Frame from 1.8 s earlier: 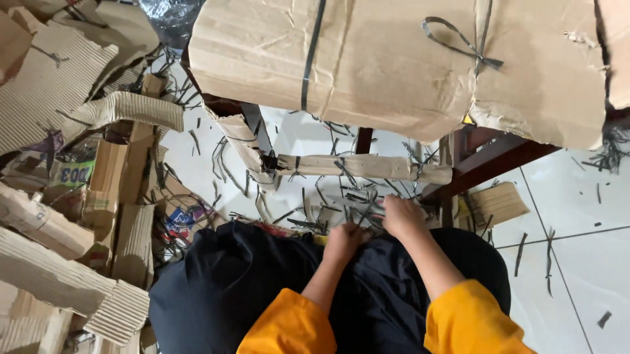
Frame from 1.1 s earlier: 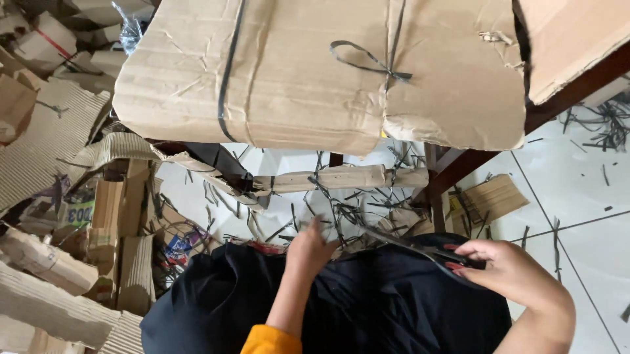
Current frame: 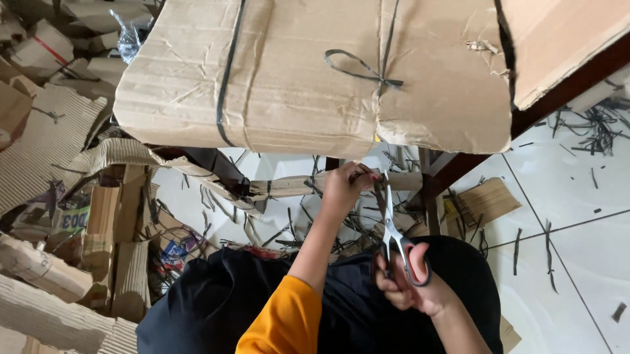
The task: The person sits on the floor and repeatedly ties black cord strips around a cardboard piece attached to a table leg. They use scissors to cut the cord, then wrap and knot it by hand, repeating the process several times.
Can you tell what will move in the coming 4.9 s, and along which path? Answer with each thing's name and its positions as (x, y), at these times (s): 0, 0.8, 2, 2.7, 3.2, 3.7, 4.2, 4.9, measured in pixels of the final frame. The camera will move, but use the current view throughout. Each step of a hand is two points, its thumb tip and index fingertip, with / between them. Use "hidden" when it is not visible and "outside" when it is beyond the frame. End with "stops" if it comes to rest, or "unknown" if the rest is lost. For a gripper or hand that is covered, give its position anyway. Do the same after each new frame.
scissors with black and red handles: (392, 233) (351, 270) (333, 269) stops
black cord strip: hidden hidden (337, 222) (332, 231) (342, 205) (341, 209) (352, 198) (343, 202)
left hand: (372, 177)/(372, 177) (287, 269)/(278, 270) (319, 254)/(314, 252) (325, 239)/(332, 239) (331, 227)/(334, 218) (333, 223)/(333, 217) (356, 207)/(360, 205) (336, 225)/(337, 226)
right hand: (427, 244)/(384, 271) (330, 285)/(356, 297) (346, 230)/(347, 228) (332, 229)/(335, 230) (348, 176)/(349, 176) (330, 196)/(345, 174) (333, 192)/(347, 174) (360, 201)/(351, 202)

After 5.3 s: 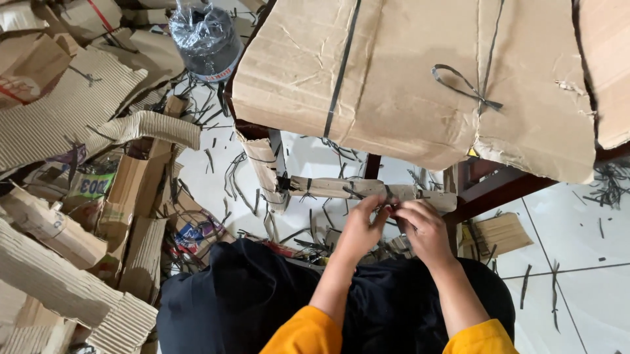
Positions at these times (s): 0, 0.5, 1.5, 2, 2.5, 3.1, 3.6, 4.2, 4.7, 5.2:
black cord strip: (388, 203) (385, 198) (386, 201) (388, 194) (386, 190) (387, 189) (382, 187) (388, 191) (385, 196) (375, 199)
left hand: (388, 208)/(392, 199) (382, 208)/(372, 178) (376, 212)/(382, 212) (387, 213)/(385, 196) (386, 190)/(389, 189) (377, 181)/(376, 182) (378, 199)/(369, 171) (385, 195)/(381, 196) (376, 216)/(370, 217) (360, 210)/(360, 208)
right hand: (402, 213)/(394, 213) (395, 202)/(386, 201) (399, 196)/(394, 197) (388, 173)/(387, 172) (391, 187)/(392, 188) (389, 193)/(392, 188) (388, 191)/(386, 189) (387, 193)/(385, 193) (394, 191)/(396, 189) (357, 250)/(346, 247)

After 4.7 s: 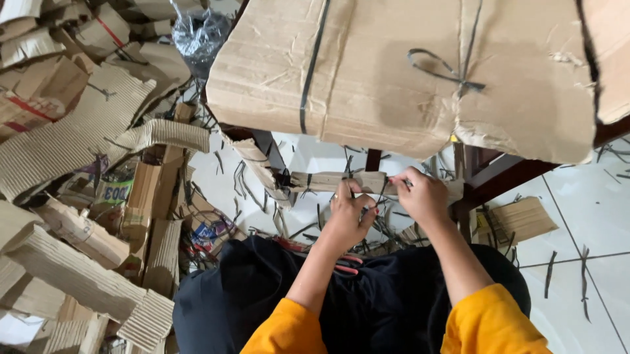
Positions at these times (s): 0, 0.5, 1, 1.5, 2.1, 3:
scissors with black and red handles: (337, 262) (337, 262) (342, 264) (440, 253) (409, 242) (337, 263)
left hand: (374, 209)/(368, 211) (359, 204)/(360, 201) (371, 210)/(371, 203) (365, 217)/(372, 205) (365, 207)/(373, 209) (319, 234)/(314, 230)
right hand: (394, 182)/(396, 180) (361, 244)/(351, 242) (350, 273)/(350, 263) (457, 277)/(454, 267) (446, 262)/(414, 275) (361, 265)/(358, 256)

